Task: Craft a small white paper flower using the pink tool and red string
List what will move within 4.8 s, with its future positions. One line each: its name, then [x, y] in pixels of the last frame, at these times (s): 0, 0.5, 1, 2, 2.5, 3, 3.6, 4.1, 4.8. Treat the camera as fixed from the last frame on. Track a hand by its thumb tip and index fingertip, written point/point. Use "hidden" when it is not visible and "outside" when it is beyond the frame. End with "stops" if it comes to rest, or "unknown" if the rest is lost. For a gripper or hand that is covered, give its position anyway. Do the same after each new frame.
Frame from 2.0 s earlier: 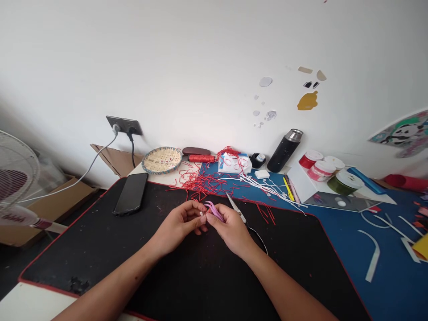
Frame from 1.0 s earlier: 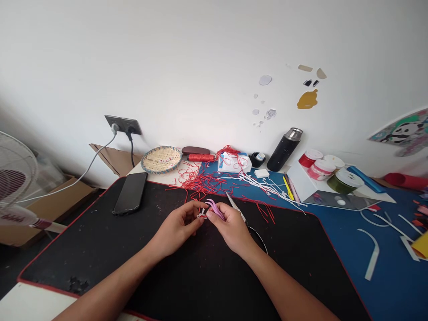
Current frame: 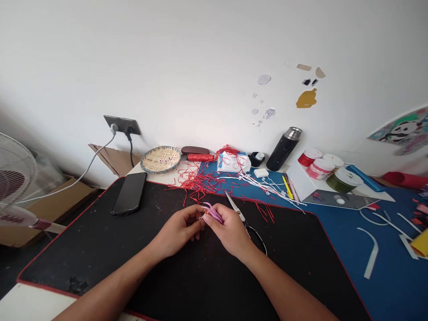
small white flower with red string: [201, 218] [201, 218] [203, 213] [201, 208] [202, 213] stops
left hand: [210, 220]/[212, 217] [208, 220]/[211, 217] [209, 216]/[209, 211] [205, 211]/[202, 211] [206, 216]/[205, 216] [208, 219]/[207, 221] [208, 219]/[208, 213] stops
right hand: [204, 216]/[207, 222] [204, 216]/[206, 222] [210, 208]/[211, 216] [207, 209]/[206, 214] stops

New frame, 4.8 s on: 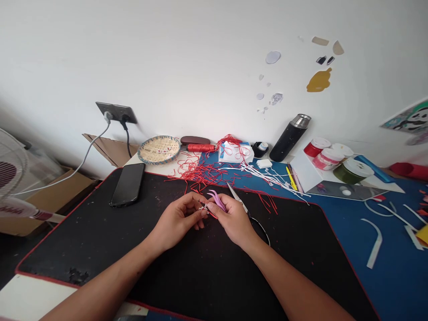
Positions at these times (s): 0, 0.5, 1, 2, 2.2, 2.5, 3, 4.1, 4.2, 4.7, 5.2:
left hand: [211, 210]/[209, 205] [212, 213]/[212, 200] [200, 197]/[207, 201] [209, 211]/[206, 207] [210, 210]/[207, 202] [210, 209]/[209, 203] [210, 208]/[210, 203] [206, 201]/[203, 198] [206, 200]/[203, 197] [207, 206]/[207, 194] [206, 200]/[202, 203]

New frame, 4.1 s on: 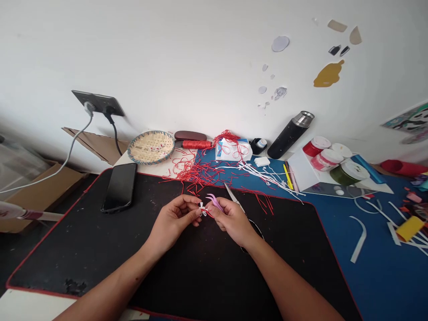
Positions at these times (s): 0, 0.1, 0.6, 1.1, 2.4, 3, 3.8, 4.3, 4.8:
pink curved tweezers: [216, 202] [215, 203] [216, 203] [217, 204] [215, 206] [213, 210] [215, 206] [225, 195] [214, 207]
left hand: [204, 210]/[201, 204] [204, 209]/[201, 204] [205, 215]/[205, 200] [204, 208]/[199, 210] [201, 205]/[198, 209] [198, 205]/[195, 212] [197, 200]/[192, 204] [194, 198]/[189, 202] [201, 204]/[196, 208]
right hand: [207, 205]/[207, 212] [206, 206]/[208, 212] [206, 207]/[209, 213] [206, 207]/[206, 209] [205, 208]/[209, 216] [203, 212]/[206, 219] [205, 209]/[209, 216] [216, 196]/[217, 204] [204, 208]/[205, 214]

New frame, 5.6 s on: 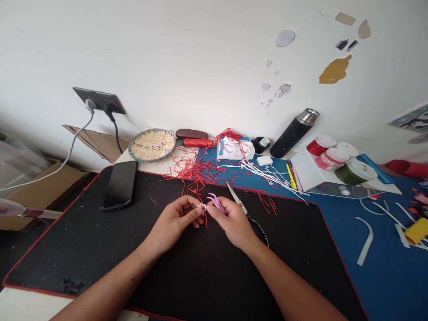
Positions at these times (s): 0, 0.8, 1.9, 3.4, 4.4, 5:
pink curved tweezers: [218, 204] [218, 203] [217, 204] [219, 202] [208, 206] [208, 206]
small white flower with red string: [203, 209] [200, 209] [200, 210] [196, 202] [199, 208] [200, 207]
left hand: [207, 207]/[202, 210] [208, 209]/[203, 212] [209, 210]/[203, 213] [202, 203]/[197, 202] [206, 209]/[203, 202] [206, 209]/[201, 202]
right hand: [207, 205]/[208, 212] [207, 205]/[207, 213] [207, 206]/[213, 217] [211, 201]/[206, 201] [208, 207]/[202, 204] [208, 206]/[202, 203]

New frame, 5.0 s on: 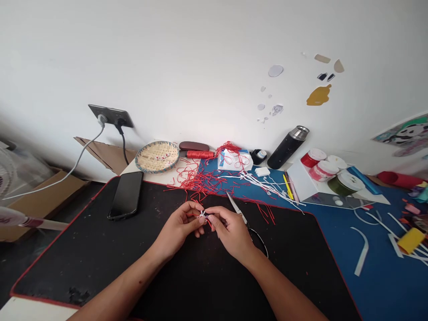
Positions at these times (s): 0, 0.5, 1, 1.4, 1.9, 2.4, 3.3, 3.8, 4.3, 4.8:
right hand: [210, 216]/[204, 213] [209, 217]/[208, 219] [209, 221]/[211, 225] [209, 220]/[207, 223] [212, 223]/[212, 226] [211, 221]/[210, 224] [212, 221]/[213, 224] [213, 214]/[210, 218] [211, 217]/[209, 222] [211, 215]/[210, 222]

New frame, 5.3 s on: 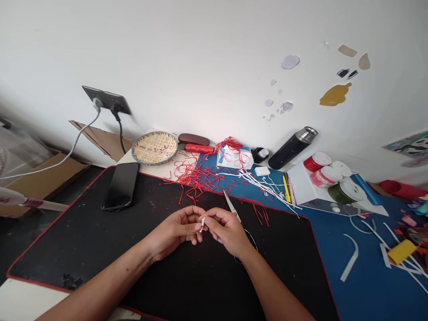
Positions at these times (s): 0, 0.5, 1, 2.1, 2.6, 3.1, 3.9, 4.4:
right hand: [204, 217]/[200, 221] [211, 211]/[207, 213] [208, 216]/[204, 218] [208, 223]/[207, 225] [207, 219]/[207, 223] [207, 220]/[208, 225] [207, 216]/[205, 221] [207, 217]/[206, 224]

